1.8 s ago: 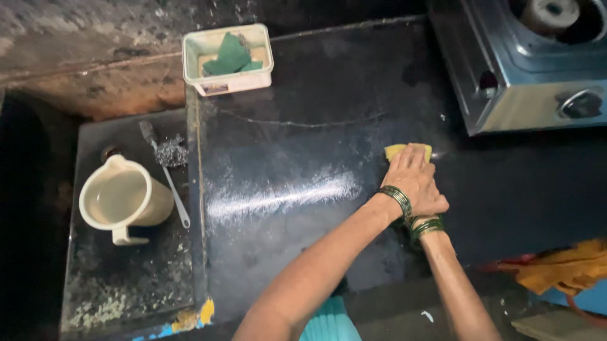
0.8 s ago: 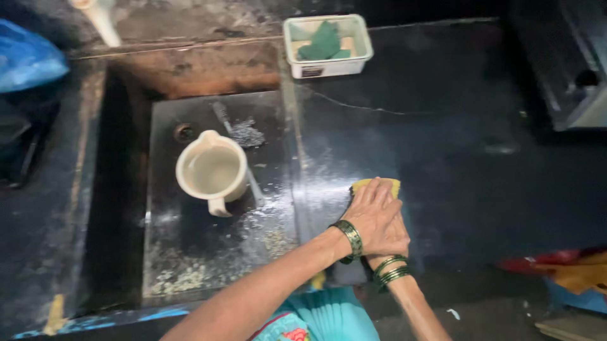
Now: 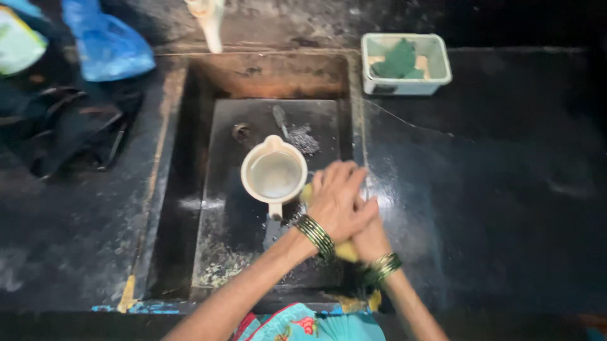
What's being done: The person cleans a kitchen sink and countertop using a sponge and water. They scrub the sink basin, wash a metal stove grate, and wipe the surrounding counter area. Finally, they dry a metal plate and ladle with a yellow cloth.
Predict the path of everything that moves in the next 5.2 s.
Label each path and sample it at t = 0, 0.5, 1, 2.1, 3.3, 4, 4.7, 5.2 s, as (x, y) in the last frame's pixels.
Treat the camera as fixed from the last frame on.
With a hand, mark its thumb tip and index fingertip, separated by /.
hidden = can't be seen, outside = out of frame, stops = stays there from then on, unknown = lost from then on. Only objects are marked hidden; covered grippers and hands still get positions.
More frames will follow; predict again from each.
yellow sponge cloth: (327, 220) (278, 149) (265, 110) (255, 112) (264, 119) (257, 131) (288, 134) (279, 118)
cream plastic tap handle: (199, 5) (199, 5) outside (238, 4) (238, 4) (238, 4) outside outside
left hand: (372, 205)/(363, 173) (271, 109)/(266, 109) (256, 74)/(261, 71) (235, 98)/(246, 100) (243, 108)/(265, 110) (255, 116)/(263, 118) (282, 102)/(279, 111) (256, 103)/(271, 109)
right hand: (347, 213)/(344, 193) (285, 102)/(279, 96) (196, 5)/outside (238, 96)/(245, 67) (247, 113)/(259, 104) (258, 108)/(265, 121) (217, 6)/outside (235, 36)/outside

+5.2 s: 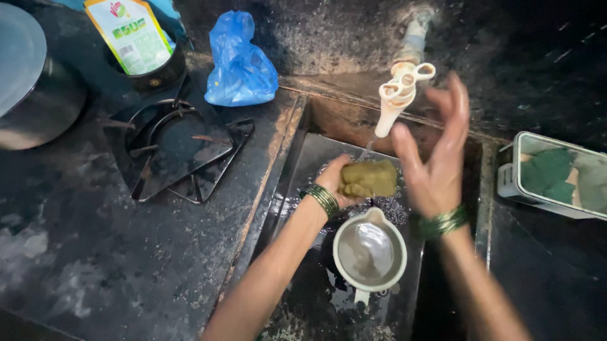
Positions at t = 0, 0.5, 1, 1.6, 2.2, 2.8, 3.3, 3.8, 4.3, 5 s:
yellow sponge cloth: (369, 178) (369, 183) (369, 187) (365, 209) (383, 208) (377, 198) (393, 196) (465, 40) (430, 136) (403, 207)
cream plastic tap handle: (407, 81) (407, 81) (407, 81) (407, 81) (407, 81) (407, 81) (407, 81) (421, 71) (409, 60) (411, 70)
left hand: (349, 156)/(362, 165) (341, 143)/(367, 155) (348, 177)/(367, 184) (350, 178)/(367, 182) (369, 194)/(382, 196) (346, 185)/(365, 197) (368, 172)/(373, 184) (412, 97)/(397, 51) (405, 87)/(403, 65) (393, 158)/(405, 164)
right hand: (399, 133)/(448, 93) (359, 172)/(373, 163) (356, 180)/(355, 176) (365, 175)/(362, 186) (369, 195)/(376, 186) (363, 182)/(358, 193) (378, 175)/(370, 178) (412, 81)/(414, 63) (403, 70)/(424, 55) (407, 177)/(414, 167)

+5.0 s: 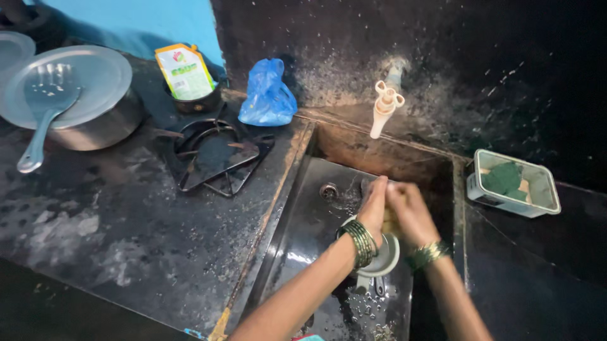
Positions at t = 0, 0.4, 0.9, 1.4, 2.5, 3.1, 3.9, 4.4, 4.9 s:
yellow sponge cloth: (390, 219) (392, 219) (390, 200) (377, 209) (373, 201) hidden hidden (248, 150) (268, 136)
black square stove grate: (208, 150) (208, 150) (208, 150) (208, 150) (208, 150) (208, 150) (208, 150) (184, 144) (178, 142)
left hand: (380, 177)/(392, 185) (374, 183)/(399, 207) (373, 184)/(389, 195) (366, 191)/(385, 201) (380, 195)/(369, 181) (386, 195)/(365, 186) (263, 156)/(248, 139) (236, 162)/(230, 160) (253, 149)/(248, 146)
right hand: (390, 189)/(397, 184) (371, 223)/(378, 211) (378, 186)/(377, 183) (382, 187)/(376, 207) (378, 197)/(373, 193) (378, 197)/(363, 198) (260, 154)/(255, 143) (238, 150)/(245, 146) (256, 136)/(259, 131)

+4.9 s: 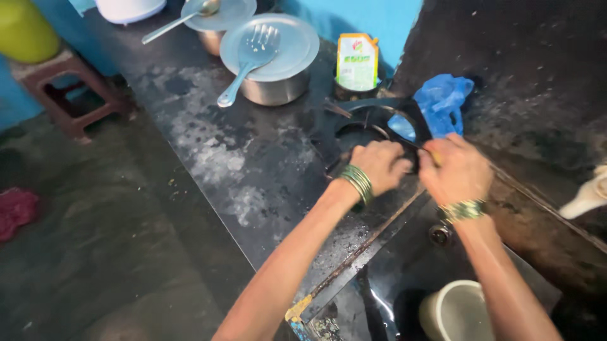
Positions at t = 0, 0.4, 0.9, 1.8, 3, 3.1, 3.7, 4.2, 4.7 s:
yellow sponge cloth: (434, 157) outside outside outside outside outside outside outside outside
black square stove grate: (372, 134) (525, 290) outside outside outside outside outside outside outside
left hand: (408, 162)/(400, 156) (525, 267)/(546, 259) outside outside outside outside outside outside outside
right hand: (422, 151)/(428, 148) outside outside outside outside outside outside outside outside

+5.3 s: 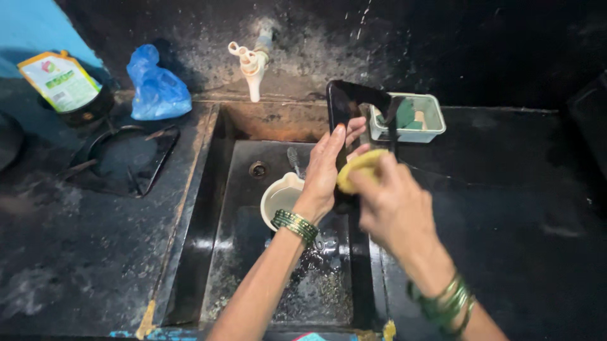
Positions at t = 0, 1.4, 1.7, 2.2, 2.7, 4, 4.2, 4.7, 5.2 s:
yellow sponge cloth: (361, 172) (570, 194) (564, 132) outside (570, 242) (544, 246) stops
black square stove grate: (364, 144) (453, 145) (496, 169) (527, 147) (546, 127) outside outside outside outside
left hand: (339, 127)/(358, 120) (442, 111)/(462, 116) (519, 130)/(529, 136) (547, 112)/(563, 119) (555, 92)/(565, 95) outside outside outside outside
right hand: (364, 194)/(352, 176) (579, 200)/(563, 174) (587, 162)/(565, 148) outside (580, 236)/(569, 213) outside outside outside outside

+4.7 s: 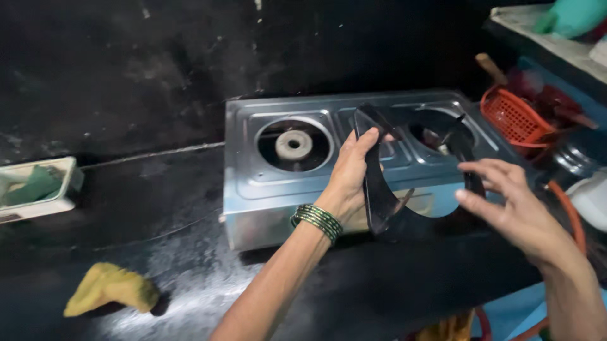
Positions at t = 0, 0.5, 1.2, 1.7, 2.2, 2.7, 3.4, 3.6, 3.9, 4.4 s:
black square stove grate: (422, 170) (460, 147) (477, 130) (453, 133) (444, 148) (441, 147) (436, 144) (435, 139) stops
left hand: (376, 129)/(384, 131) (433, 113)/(430, 113) (453, 115)/(451, 104) (443, 130)/(435, 123) (435, 154)/(417, 155) (444, 162)/(422, 155) (434, 161)/(422, 140) (438, 154)/(420, 141) (427, 154)/(417, 148) (291, 145)/(292, 137)
right hand: (457, 194)/(467, 174) (517, 199)/(495, 171) (521, 140)/(537, 111) (507, 132)/(502, 132) (495, 145)/(492, 139) (487, 144)/(491, 140) (474, 141)/(476, 135) (475, 138)/(483, 122) (433, 155)/(428, 146) (298, 159)/(293, 139)

